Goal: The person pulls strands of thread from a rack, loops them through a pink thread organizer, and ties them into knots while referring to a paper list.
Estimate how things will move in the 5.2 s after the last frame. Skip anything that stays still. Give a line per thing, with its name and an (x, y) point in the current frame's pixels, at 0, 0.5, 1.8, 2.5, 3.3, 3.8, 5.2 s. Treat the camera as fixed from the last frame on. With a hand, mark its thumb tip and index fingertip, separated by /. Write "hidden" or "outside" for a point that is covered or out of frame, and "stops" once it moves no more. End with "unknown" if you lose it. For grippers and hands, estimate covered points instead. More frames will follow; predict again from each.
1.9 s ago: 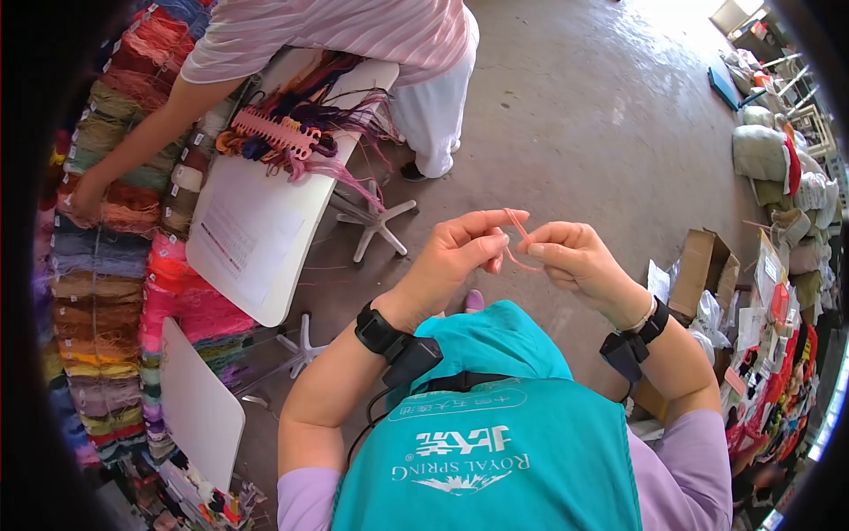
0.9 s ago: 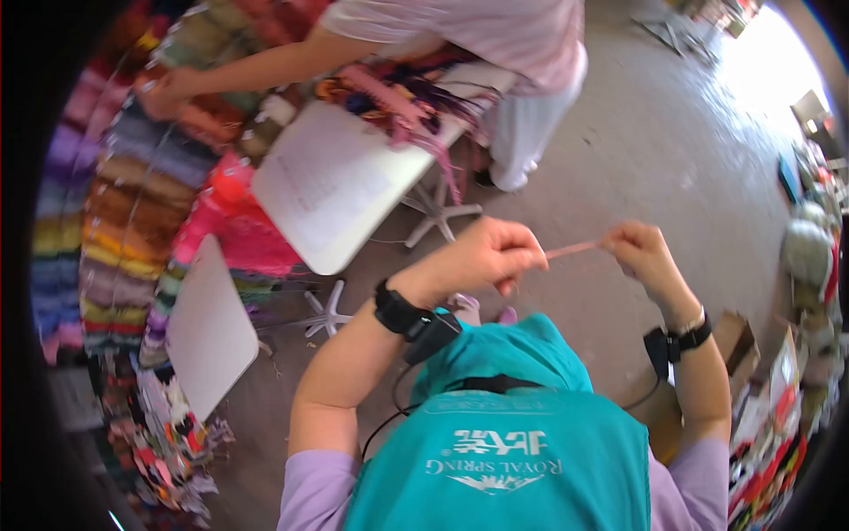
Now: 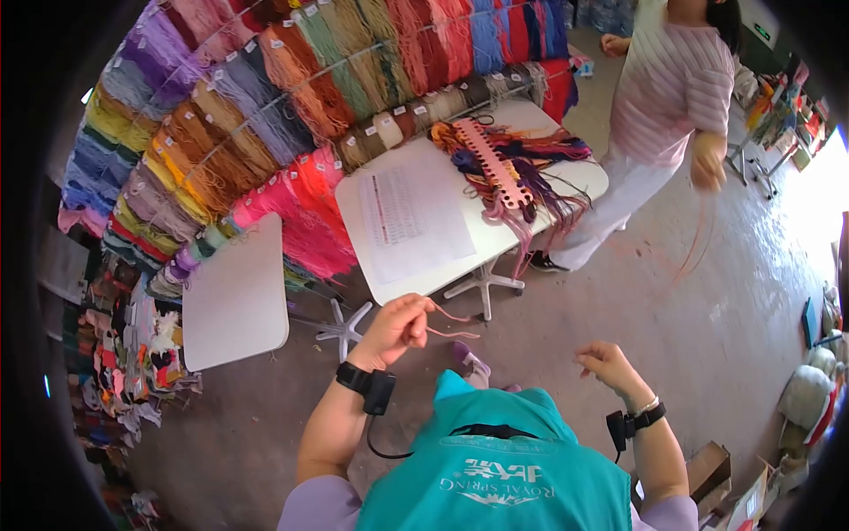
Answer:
peach-pink thread strands: (446, 323) (441, 281) (461, 266) hidden hidden (685, 170) (680, 152)
left hand: (422, 300)/(431, 310) (432, 269)/(441, 280) (453, 258)/(462, 270) (498, 237)/(503, 251) (663, 163)/(662, 176) (680, 156)/(676, 168) (702, 109)/(702, 125)
right hand: (581, 359)/(578, 357) (545, 107)/(545, 114) outside (548, 23)/(545, 27) (703, 194)/(700, 196) (698, 173)/(695, 174) (699, 214)/(694, 211)

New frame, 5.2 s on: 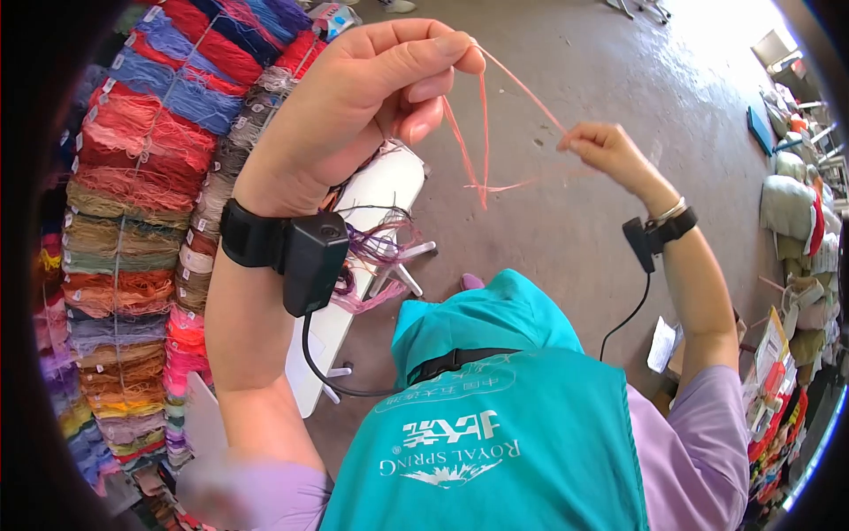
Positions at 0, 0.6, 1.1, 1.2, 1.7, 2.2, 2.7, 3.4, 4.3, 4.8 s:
peach-pink thread strands: (483, 106) (385, 234) (332, 317) (329, 325) (315, 293) (314, 292) (314, 299) (324, 292) (277, 394) (293, 337)
left hand: (456, 35)/(478, 71) (362, 245)/(371, 231) (329, 321)/(321, 310) (331, 326)/(324, 314) (312, 302)/(318, 289) (313, 293)/(321, 288) (312, 308)/(319, 307) (327, 293)/(324, 282) (272, 456)/(280, 464) (244, 373)/(232, 371)
right hand: (571, 156)/(563, 149) (368, 281)/(318, 216) (340, 323)/(324, 307) (335, 324)/(330, 318) (317, 284)/(318, 281) (318, 289)/(317, 284) (317, 299)/(319, 281) (314, 302)/(312, 285) (322, 298)/(312, 290) (283, 238)/(283, 229)

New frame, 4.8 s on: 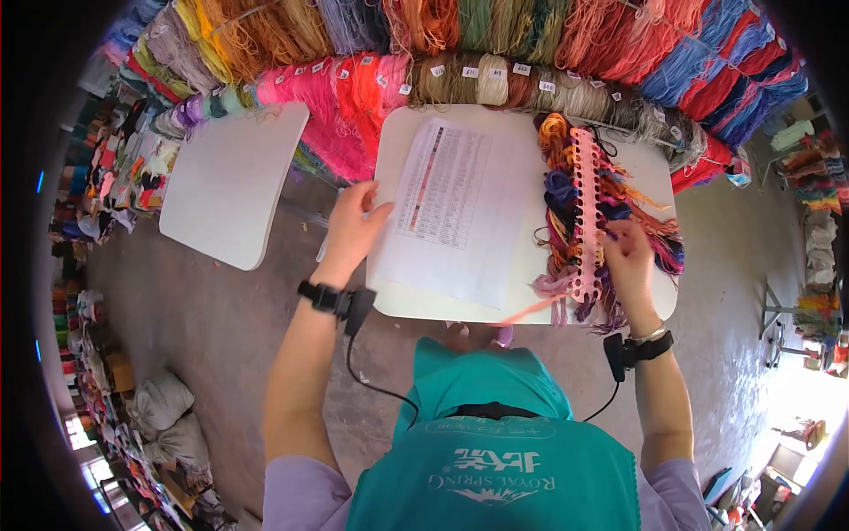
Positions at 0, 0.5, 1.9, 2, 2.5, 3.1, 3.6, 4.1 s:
pink thread organizer with threads: (585, 212) (583, 208) (775, 425) (774, 417) (793, 351) (795, 240) (781, 153) (754, 89)
printed paper list: (451, 206) (458, 204) (718, 314) (737, 319) (789, 296) (793, 210) (767, 130) (738, 71)
left hand: (389, 208)/(374, 185) (424, 183)/(403, 146) (740, 318)/(740, 305) (756, 323)/(756, 312) (803, 278)/(800, 276) (800, 195)/(797, 194) (768, 116)/(765, 115) (735, 57)/(732, 58)
right hand: (611, 233)/(615, 226) (723, 306)/(737, 298) (765, 437)/(769, 427) (762, 429)/(765, 420) (784, 361)/(785, 359) (796, 240)/(795, 233) (781, 157)/(777, 153) (755, 93)/(752, 91)

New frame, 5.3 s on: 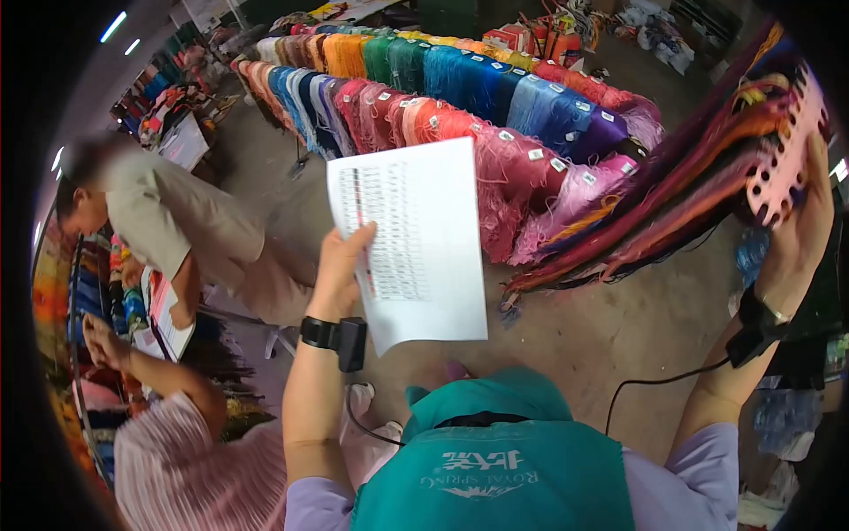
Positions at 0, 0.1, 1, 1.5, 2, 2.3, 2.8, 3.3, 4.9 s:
pink thread organizer with threads: (788, 146) (753, 86) (497, 86) stops
printed paper list: (409, 243) (386, 207) (382, 83) (408, 88) (400, 63) stops
left hand: (373, 227)/(377, 219) (348, 190)/(353, 186) (360, 60)/(365, 63) (381, 58)/(375, 45) (407, 99)/(419, 95) (407, 102)/(426, 96) stops
right hand: (814, 151)/(798, 117) (777, 71)/(756, 43) (489, 82)/(488, 83) (421, 109)/(426, 114) (418, 112)/(421, 119) (424, 122)/(423, 120) (430, 118)/(428, 117) (432, 122)/(428, 121) (418, 117)/(418, 118)

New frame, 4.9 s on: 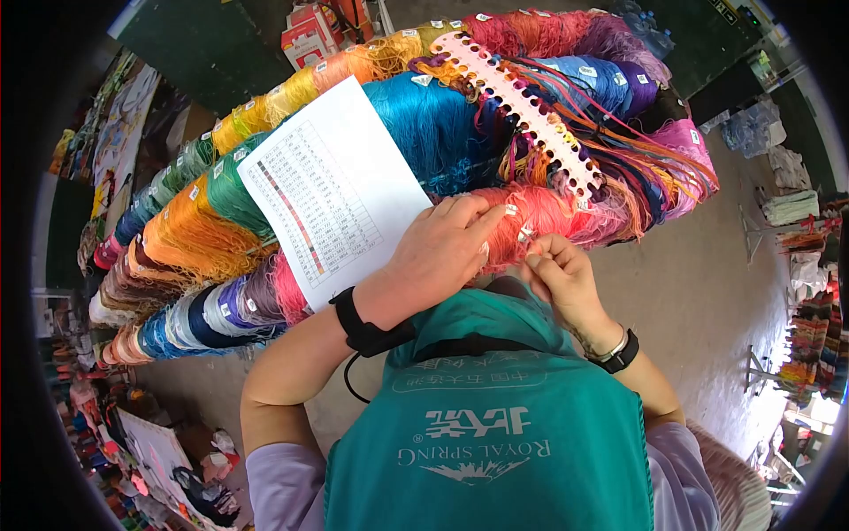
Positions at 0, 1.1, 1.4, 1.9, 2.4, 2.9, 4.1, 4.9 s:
pink thread organizer with threads: (520, 113) (520, 113) (520, 113) (520, 113) (520, 113) (518, 115) (526, 132) (524, 135)
coral-red thread strands: (525, 252) (721, 120) (764, 86) (701, 162) (656, 150) (604, 184) (574, 215) (573, 222)

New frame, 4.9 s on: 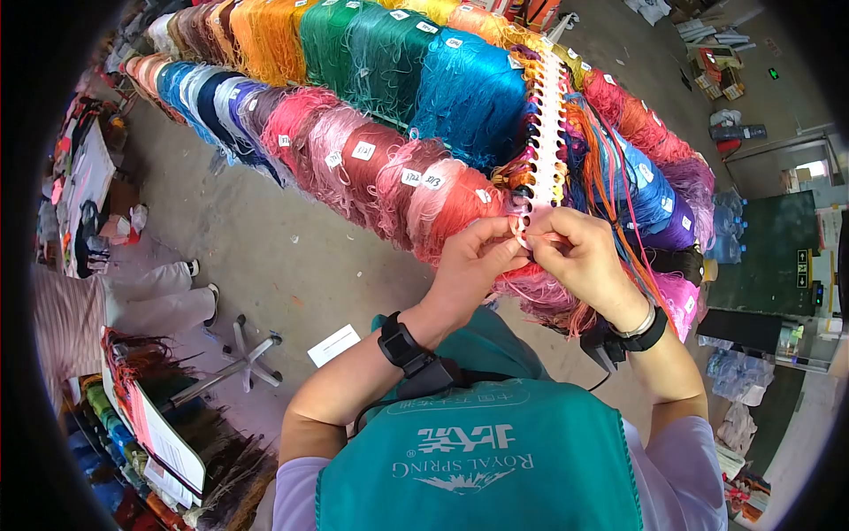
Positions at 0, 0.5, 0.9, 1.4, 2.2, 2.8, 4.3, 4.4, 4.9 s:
pink thread organizer with threads: (545, 149) (534, 144) (537, 137) (530, 138) (509, 170) stops
printed paper list: (334, 345) (334, 345) (334, 345) (334, 345) (334, 345) (334, 345) (317, 330) (316, 336) (318, 300)
coral-red thread strands: (523, 242) (494, 249) (496, 252) (490, 248) (325, 317) hidden hidden hidden hidden
left hand: (515, 241)/(522, 226) (480, 252)/(486, 251) (494, 257)/(507, 263) (480, 256)/(475, 267) (286, 361)/(292, 357) (347, 371)/(342, 369) (305, 342)/(310, 330) (301, 346)/(309, 330) (362, 350)/(310, 306)
right hand: (536, 241)/(540, 236) (508, 253)/(520, 233) (499, 244)/(516, 228) (506, 256)/(498, 230) (441, 320)/(426, 305) (469, 311)/(470, 308) (366, 317)/(346, 293) (353, 319)/(333, 300) (346, 309)/(334, 296)

